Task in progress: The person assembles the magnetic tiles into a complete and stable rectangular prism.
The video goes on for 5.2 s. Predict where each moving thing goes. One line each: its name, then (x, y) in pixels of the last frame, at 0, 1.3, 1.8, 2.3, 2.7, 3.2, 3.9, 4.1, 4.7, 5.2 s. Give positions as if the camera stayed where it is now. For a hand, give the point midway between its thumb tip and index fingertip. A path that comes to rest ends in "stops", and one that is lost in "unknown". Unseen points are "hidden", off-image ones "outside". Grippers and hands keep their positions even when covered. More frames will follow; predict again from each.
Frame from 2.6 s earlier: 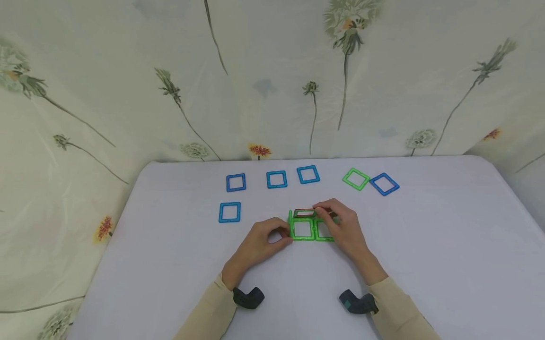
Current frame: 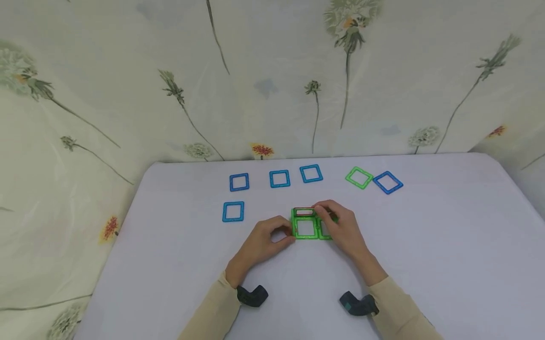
right hand: (323, 207) (330, 202) (341, 196) (356, 189) (366, 183) (362, 181) (361, 185) (361, 186) (369, 182) (369, 183)

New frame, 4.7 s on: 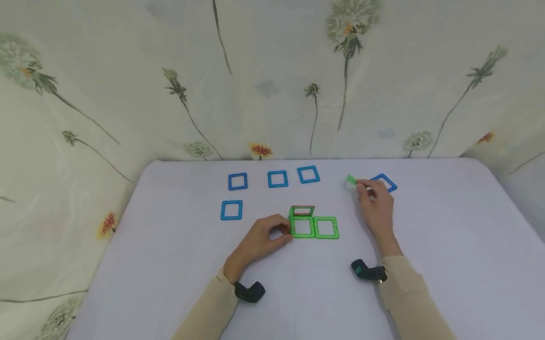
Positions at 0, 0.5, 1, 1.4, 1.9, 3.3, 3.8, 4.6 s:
green square magnetic tile: (353, 181) (350, 186) (345, 191) (343, 192) (339, 192) (326, 197) (325, 199) (324, 201)
left hand: (302, 232) (302, 232) (302, 232) (302, 229) (302, 226) (300, 221) stops
right hand: (364, 183) (365, 184) (361, 186) (359, 186) (355, 187) (340, 191) (338, 193) (336, 194)

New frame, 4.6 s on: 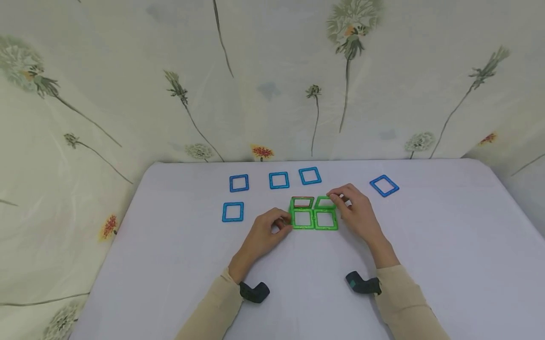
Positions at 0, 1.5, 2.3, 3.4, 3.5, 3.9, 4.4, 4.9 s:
right hand: (338, 195) (335, 196) (334, 196) (373, 185) (375, 186) (387, 186) (389, 189) (386, 192)

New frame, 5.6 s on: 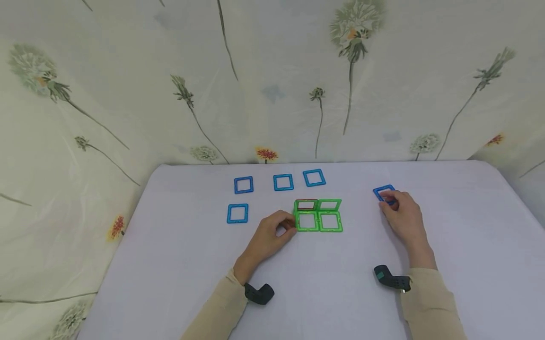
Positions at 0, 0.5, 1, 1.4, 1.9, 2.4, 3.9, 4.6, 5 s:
dark blue and red square magnetic tile: (385, 193) (384, 194) (382, 194) (384, 192) (378, 202) (369, 207) (358, 216) (352, 219) (349, 219)
right hand: (388, 198) (389, 197) (393, 193) (396, 190) (394, 193) (385, 198) (368, 201) (359, 202) (358, 203)

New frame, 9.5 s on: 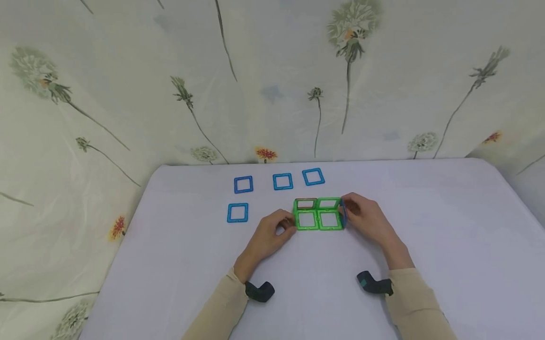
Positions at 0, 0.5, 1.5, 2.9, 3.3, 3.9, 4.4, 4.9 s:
left hand: (305, 223) (305, 222) (303, 217) (321, 176) stops

